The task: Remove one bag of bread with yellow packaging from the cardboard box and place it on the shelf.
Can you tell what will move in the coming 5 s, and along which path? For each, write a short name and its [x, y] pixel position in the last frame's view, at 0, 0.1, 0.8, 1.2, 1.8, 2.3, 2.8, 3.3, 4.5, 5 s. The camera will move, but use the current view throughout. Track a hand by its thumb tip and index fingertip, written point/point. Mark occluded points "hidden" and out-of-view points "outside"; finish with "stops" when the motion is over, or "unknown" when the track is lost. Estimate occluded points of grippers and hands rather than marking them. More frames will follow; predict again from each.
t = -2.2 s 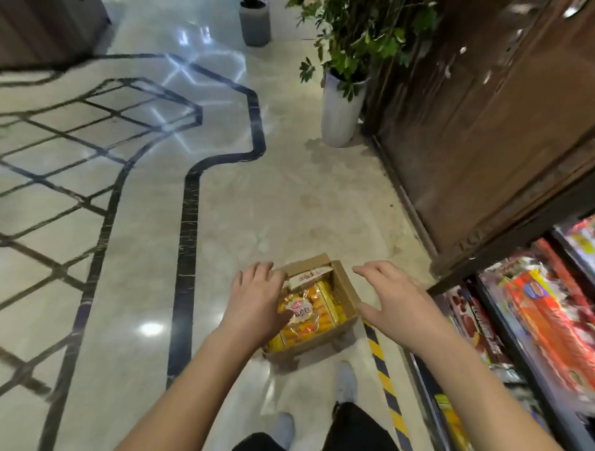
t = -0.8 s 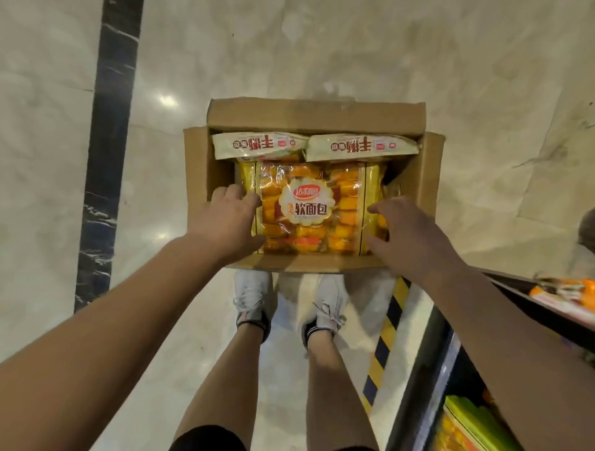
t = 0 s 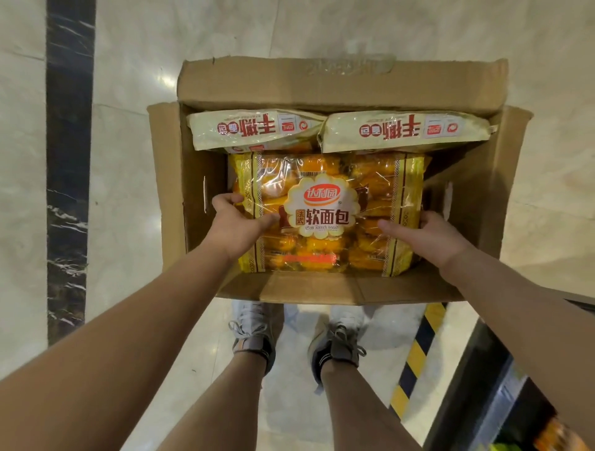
large yellow bread bag: [325, 213] [326, 213] [346, 265] hidden hidden hidden hidden hidden hidden hidden
left hand: [276, 215]/[240, 198] [278, 213]/[235, 199] [267, 258]/[249, 224] unknown
right hand: [379, 223]/[401, 213] [379, 225]/[401, 213] [471, 278]/[464, 252] unknown

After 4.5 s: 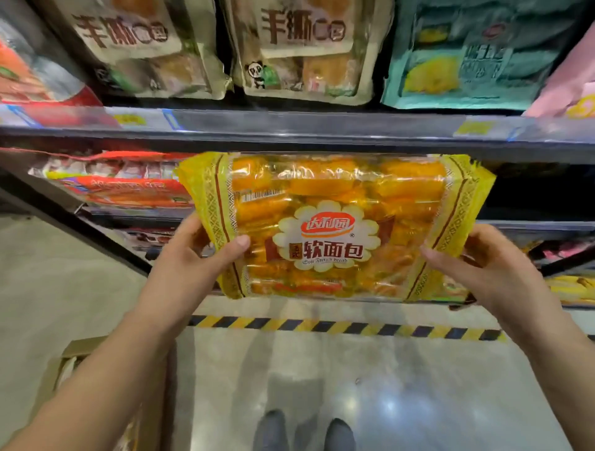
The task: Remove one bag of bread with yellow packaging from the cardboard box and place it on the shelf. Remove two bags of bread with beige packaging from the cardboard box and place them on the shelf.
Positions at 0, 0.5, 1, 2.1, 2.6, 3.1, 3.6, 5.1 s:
large yellow bread bag: [333, 229] [333, 203] [333, 186] [326, 179] [327, 184] [327, 184] [327, 184] hidden

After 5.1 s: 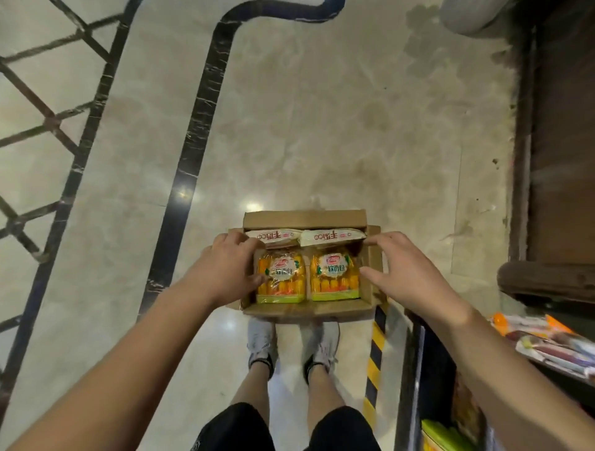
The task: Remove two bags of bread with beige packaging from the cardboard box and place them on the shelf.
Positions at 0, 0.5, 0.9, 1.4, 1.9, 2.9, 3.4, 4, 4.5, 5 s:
beige bread bag: [274, 238] [274, 238] [274, 238] [280, 239] [277, 240] [153, 177] hidden hidden [552, 256] outside
beige bread bag: [332, 236] [332, 236] [332, 236] [329, 239] [323, 245] [450, 236] hidden hidden hidden hidden
left hand: [268, 275]/[264, 239] [273, 259]/[271, 234] [263, 254]/[260, 231] [260, 247]/[258, 238] [260, 250]/[258, 238] [24, 138]/[58, 114] unknown
right hand: [361, 266]/[363, 237] [343, 257]/[345, 240] [342, 252]/[347, 232] [348, 244]/[352, 227] [344, 253]/[346, 240] outside/[552, 187] unknown

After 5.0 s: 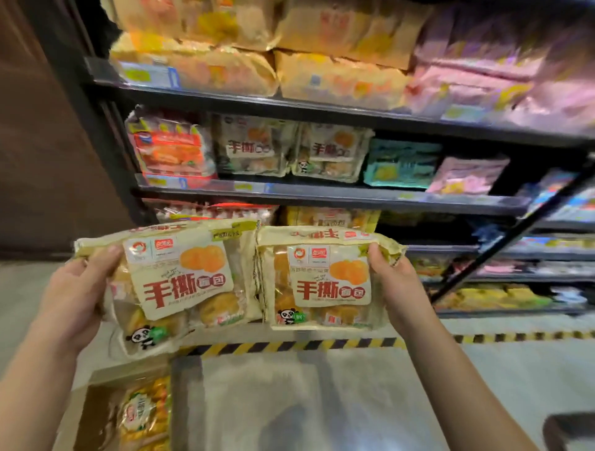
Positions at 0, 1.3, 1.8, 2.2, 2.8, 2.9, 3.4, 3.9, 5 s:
beige bread bag: [177, 282] [296, 215] [248, 186] [235, 188] [249, 185] [250, 185] [253, 186] [260, 183] [261, 188]
beige bread bag: [325, 279] [423, 206] [371, 142] [339, 150] [339, 161] stops
left hand: [116, 245]/[128, 248] [253, 172]/[252, 172] [204, 147]/[206, 149] [191, 157]/[193, 157] [210, 157]/[208, 156] [211, 156]/[210, 156] [214, 157]/[213, 156] [222, 155]/[225, 152] [225, 159]/[230, 157]
right hand: [370, 243]/[361, 247] [470, 182]/[458, 177] [409, 132]/[409, 125] [374, 138]/[372, 133] [352, 170]/[362, 171] [355, 168]/[362, 174] [358, 167]/[360, 174] [359, 177]/[362, 172] [350, 176]/[361, 179]

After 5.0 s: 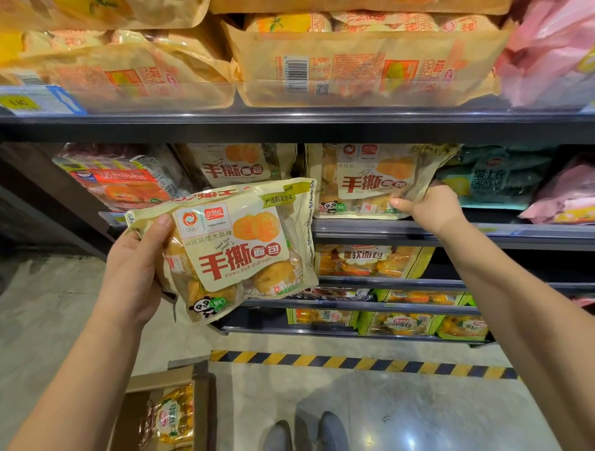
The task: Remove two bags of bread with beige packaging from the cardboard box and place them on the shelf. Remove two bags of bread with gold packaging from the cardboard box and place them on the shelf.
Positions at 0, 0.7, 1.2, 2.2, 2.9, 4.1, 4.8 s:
beige bread bag: [233, 249] [250, 251] [260, 252] [218, 180] [230, 185] [226, 193] hidden
left hand: [168, 217]/[182, 209] [191, 218]/[205, 213] [199, 213]/[214, 205] [195, 205]/[178, 178] [198, 206]/[176, 180] [134, 369]/[108, 337] outside
right hand: [388, 198]/[407, 198] [395, 204]/[421, 188] [368, 232]/[374, 214] [277, 197]/[276, 186] [274, 202]/[286, 188] [180, 343]/[160, 309] outside

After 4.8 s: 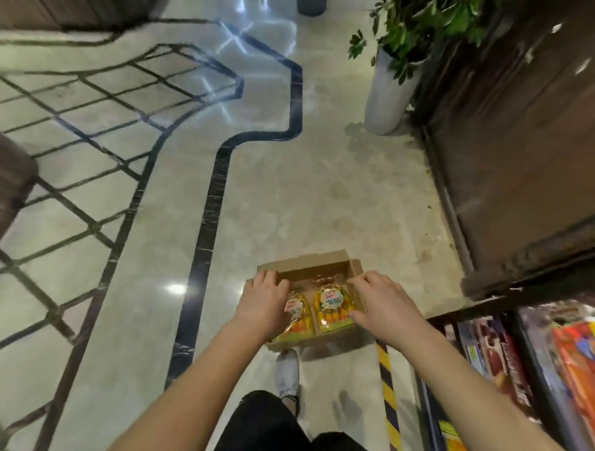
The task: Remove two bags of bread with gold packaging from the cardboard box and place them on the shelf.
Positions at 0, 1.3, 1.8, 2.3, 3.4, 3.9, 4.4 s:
gold bread bag with tied top: [296, 314] [296, 314] [295, 309] [290, 307] [293, 243] [334, 184] [388, 217]
gold bread bag with tied top: [334, 305] [334, 305] [330, 303] [331, 308] [374, 249] [446, 213] [520, 329]
left hand: [292, 309]/[286, 285] [290, 324]/[273, 312] [296, 317]/[282, 318] [291, 314]/[283, 310] [283, 251]/[269, 249] [318, 188]/[297, 180] [365, 205]/[376, 202]
right hand: [347, 308]/[347, 275] [335, 311]/[335, 301] [337, 311]/[341, 298] [326, 308]/[346, 301] [390, 244]/[383, 238] [490, 204]/[465, 199] [570, 355]/[567, 341]

